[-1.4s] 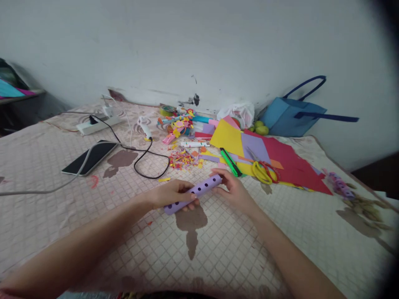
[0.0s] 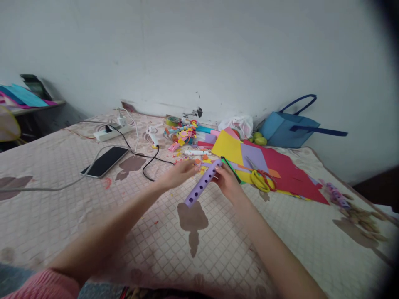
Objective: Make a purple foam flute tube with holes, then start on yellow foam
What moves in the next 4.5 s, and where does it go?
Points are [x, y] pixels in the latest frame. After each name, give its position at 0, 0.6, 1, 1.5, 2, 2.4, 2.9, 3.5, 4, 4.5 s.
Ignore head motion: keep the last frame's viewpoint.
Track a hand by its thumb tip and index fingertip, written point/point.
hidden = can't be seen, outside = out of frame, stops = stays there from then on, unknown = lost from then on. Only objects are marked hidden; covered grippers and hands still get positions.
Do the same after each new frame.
purple foam tube with holes: [203, 184] [200, 190] [199, 192] [200, 190] [202, 186] [205, 182] [202, 186] [196, 176] [175, 151] [172, 149]
left hand: [200, 167]/[200, 165] [208, 186]/[207, 189] [208, 185]/[206, 190] [205, 192]/[205, 193] [204, 196]/[204, 196] [202, 200]/[204, 198] [205, 192]/[204, 195] [198, 180]/[200, 181] [174, 154]/[178, 154] [170, 152]/[175, 150]
right hand: [216, 167]/[214, 164] [208, 173]/[209, 167] [211, 170]/[209, 173] [208, 174]/[207, 173] [206, 177]/[207, 172] [208, 175]/[210, 170] [206, 176]/[207, 175] [215, 168]/[210, 172] [170, 200]/[171, 196] [181, 174]/[177, 175]

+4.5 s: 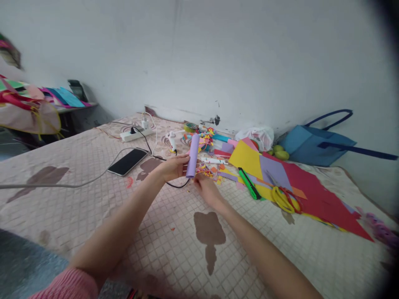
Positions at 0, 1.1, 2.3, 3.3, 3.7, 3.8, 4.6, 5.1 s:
purple foam tube with holes: [193, 155] [218, 184] [216, 182] [220, 185] [223, 186] [224, 186] [219, 191] [217, 195]
left hand: [191, 158]/[196, 157] [218, 193]/[223, 186] [219, 190]/[217, 187] [219, 193]/[217, 186] [193, 165]/[193, 166] [195, 166]/[193, 170] [202, 169]/[199, 172] [205, 171]/[199, 177]
right hand: [198, 181]/[194, 181] [223, 177]/[222, 177] [224, 177]/[219, 187] [229, 176]/[228, 175] [235, 175]/[233, 174] [235, 175]/[233, 173] [228, 179]/[227, 176] [224, 181]/[223, 178]

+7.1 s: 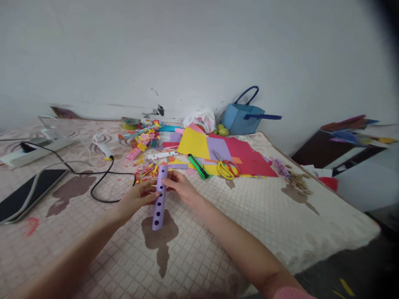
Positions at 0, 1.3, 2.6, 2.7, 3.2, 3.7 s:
purple foam tube with holes: [160, 197] [155, 204] stops
small pink foam sheet: [195, 128] [195, 128] [183, 128] [181, 127] [186, 111] [184, 140]
left hand: [163, 194]/[165, 184] [161, 199]/[162, 197] [147, 182]/[150, 187] [147, 182]/[150, 187] [148, 182]/[151, 188] [147, 178]/[148, 183]
right hand: [161, 179]/[164, 178] [179, 165]/[181, 176] unknown

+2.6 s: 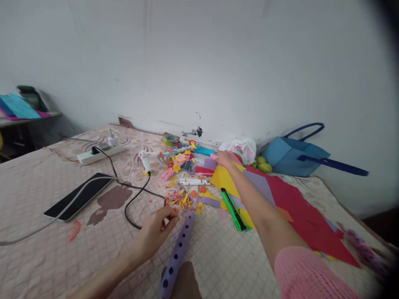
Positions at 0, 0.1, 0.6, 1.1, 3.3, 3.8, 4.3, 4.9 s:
purple foam tube with holes: [178, 252] [178, 252] [178, 252] [178, 252] [178, 252] [178, 252] [178, 252] [179, 234]
small pink foam sheet: [221, 155] [220, 155] [235, 147] [228, 178] stops
large yellow foam sheet: hidden hidden hidden hidden [273, 198] [308, 193] [257, 200] [265, 237]

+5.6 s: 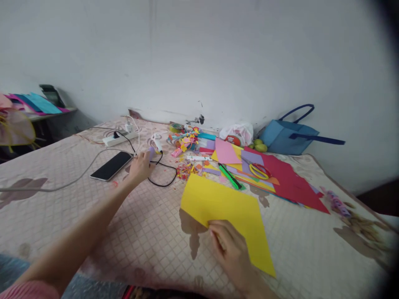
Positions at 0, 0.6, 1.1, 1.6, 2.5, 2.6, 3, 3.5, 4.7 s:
large yellow foam sheet: [228, 214] [212, 215] [213, 217] [208, 213] [204, 212] [204, 212] [204, 210] stops
left hand: [155, 164]/[152, 154] [170, 249]/[180, 232] [176, 245]/[182, 235] [174, 239]/[181, 236] [193, 243]/[191, 243] [196, 249]/[195, 243] [199, 241]/[197, 242] [201, 238]/[200, 240] [206, 236]/[203, 237]
right hand: [215, 234]/[209, 231] [244, 261]/[237, 241] [251, 268]/[246, 252] [250, 263]/[241, 255] [236, 259]/[232, 254] [235, 256]/[231, 255] [233, 255]/[231, 255] [229, 247]/[231, 251] [223, 242]/[225, 247]

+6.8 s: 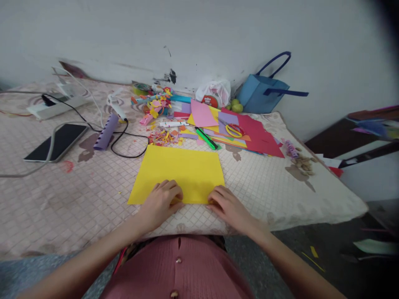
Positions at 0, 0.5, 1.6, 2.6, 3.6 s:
left hand: [180, 203]/[180, 202] [181, 202]/[182, 202] [189, 199]/[189, 203] stops
right hand: [209, 206]/[209, 205] [204, 206]/[204, 205] [200, 202]/[200, 205] [198, 199]/[199, 203] [213, 200]/[214, 204]

